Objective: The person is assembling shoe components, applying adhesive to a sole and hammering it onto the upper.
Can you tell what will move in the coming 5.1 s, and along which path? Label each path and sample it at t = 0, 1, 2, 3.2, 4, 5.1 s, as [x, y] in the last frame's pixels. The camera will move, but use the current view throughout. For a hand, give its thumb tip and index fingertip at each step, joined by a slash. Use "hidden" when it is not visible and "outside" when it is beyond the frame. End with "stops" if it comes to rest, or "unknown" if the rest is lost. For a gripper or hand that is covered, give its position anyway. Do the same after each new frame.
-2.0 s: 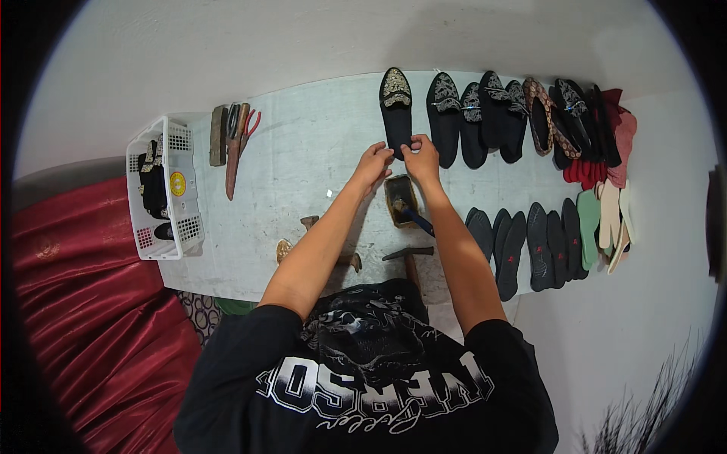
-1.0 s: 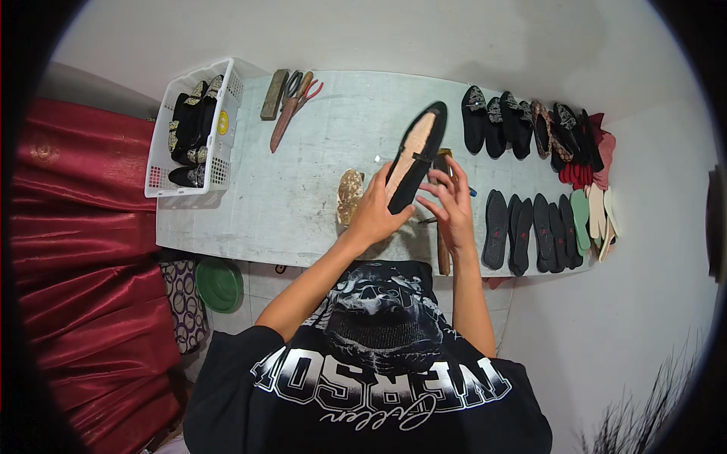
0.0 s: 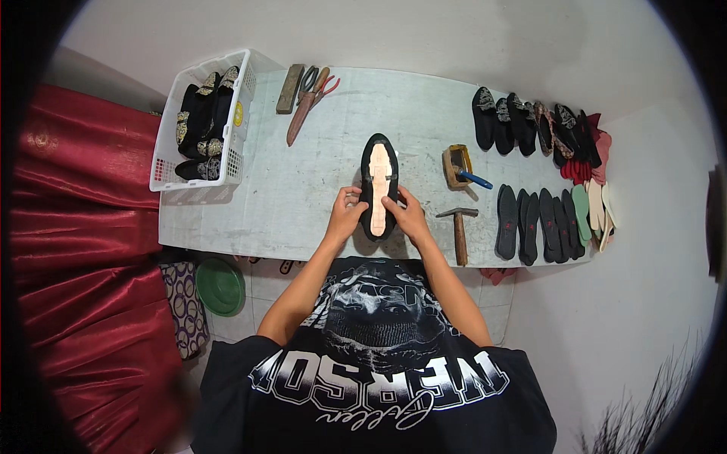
black rubber sole: [507, 221] [507, 221] [507, 221] [494, 221] [423, 240] [440, 239]
left hand: [367, 205]/[360, 190] [370, 166]/[364, 150] [360, 177]/[351, 152] [476, 242]/[474, 228] [386, 245]/[386, 232] [442, 211]/[450, 181]
right hand: [384, 199]/[392, 186] [396, 173]/[400, 161] [433, 205]/[446, 192] [476, 245]/[481, 228] [455, 241]/[458, 238] [472, 168]/[472, 162]

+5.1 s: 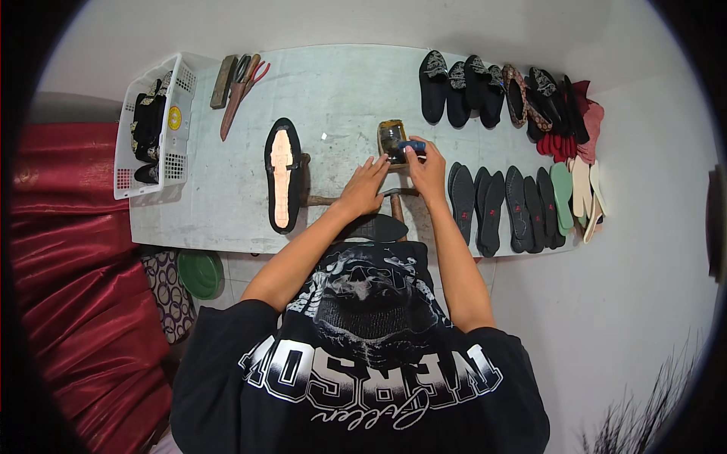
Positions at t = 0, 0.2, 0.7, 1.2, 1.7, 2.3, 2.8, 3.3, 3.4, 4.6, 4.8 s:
black rubber sole: [376, 228] [376, 228] [376, 228] [368, 223] [363, 223] stops
blue-handled glue brush: [410, 146] [411, 155] [415, 190] [352, 232] [333, 241] [332, 229] [327, 232] [326, 237] [327, 239] [333, 241] [345, 234]
left hand: [380, 195]/[387, 161] [379, 198]/[388, 163] [371, 207]/[380, 189] [334, 241]/[332, 215] [328, 244]/[324, 219] [327, 244]/[318, 214] [326, 246]/[319, 214] [324, 245]/[320, 216] [324, 246]/[320, 216] [318, 233]/[322, 218] [323, 240]/[324, 219]
right hand: [408, 147]/[411, 139] [411, 157]/[410, 149] [418, 189]/[418, 183] [351, 231]/[354, 227] [326, 237]/[331, 232] [325, 230]/[328, 226] [322, 235]/[325, 230] [319, 239]/[323, 233] [321, 240]/[325, 234] [325, 244]/[329, 238] [339, 233]/[344, 230]

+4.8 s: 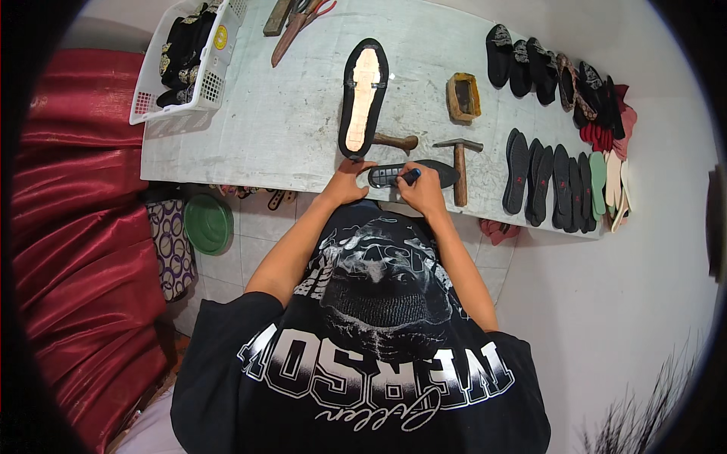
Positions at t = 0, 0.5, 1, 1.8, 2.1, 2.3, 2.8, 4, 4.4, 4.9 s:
black rubber sole: [411, 173] [412, 171] [400, 172] [396, 170] stops
blue-handled glue brush: [408, 177] [403, 178] [426, 181] [402, 176] [434, 182] [430, 183] [429, 182] [431, 177] [417, 186] [420, 181]
left hand: [370, 187]/[375, 165] [375, 194]/[377, 164] [368, 188]/[372, 161] [361, 185]/[355, 160] [361, 187]/[354, 162] [362, 186]/[353, 163] [363, 188]/[348, 156] stops
right hand: [398, 176]/[403, 174] [396, 183]/[396, 177] [421, 184]/[420, 179] [395, 179]/[396, 173] [425, 185]/[429, 181] [421, 182]/[424, 178] [421, 181]/[425, 179] [419, 178]/[423, 178] [416, 186]/[415, 179] [419, 179]/[422, 174]

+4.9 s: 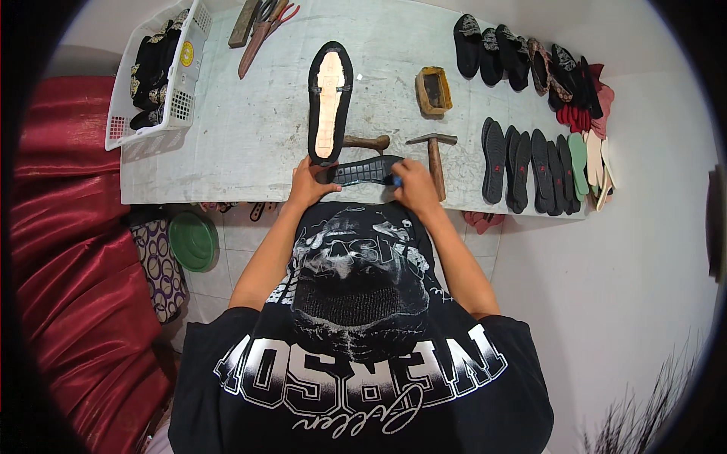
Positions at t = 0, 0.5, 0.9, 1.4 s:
blue-handled glue brush: [396, 179] [399, 183] [413, 156] [398, 168]
right hand: [396, 178]/[398, 173] [396, 178]/[396, 173] [404, 157]/[407, 153] [392, 166]/[395, 163]

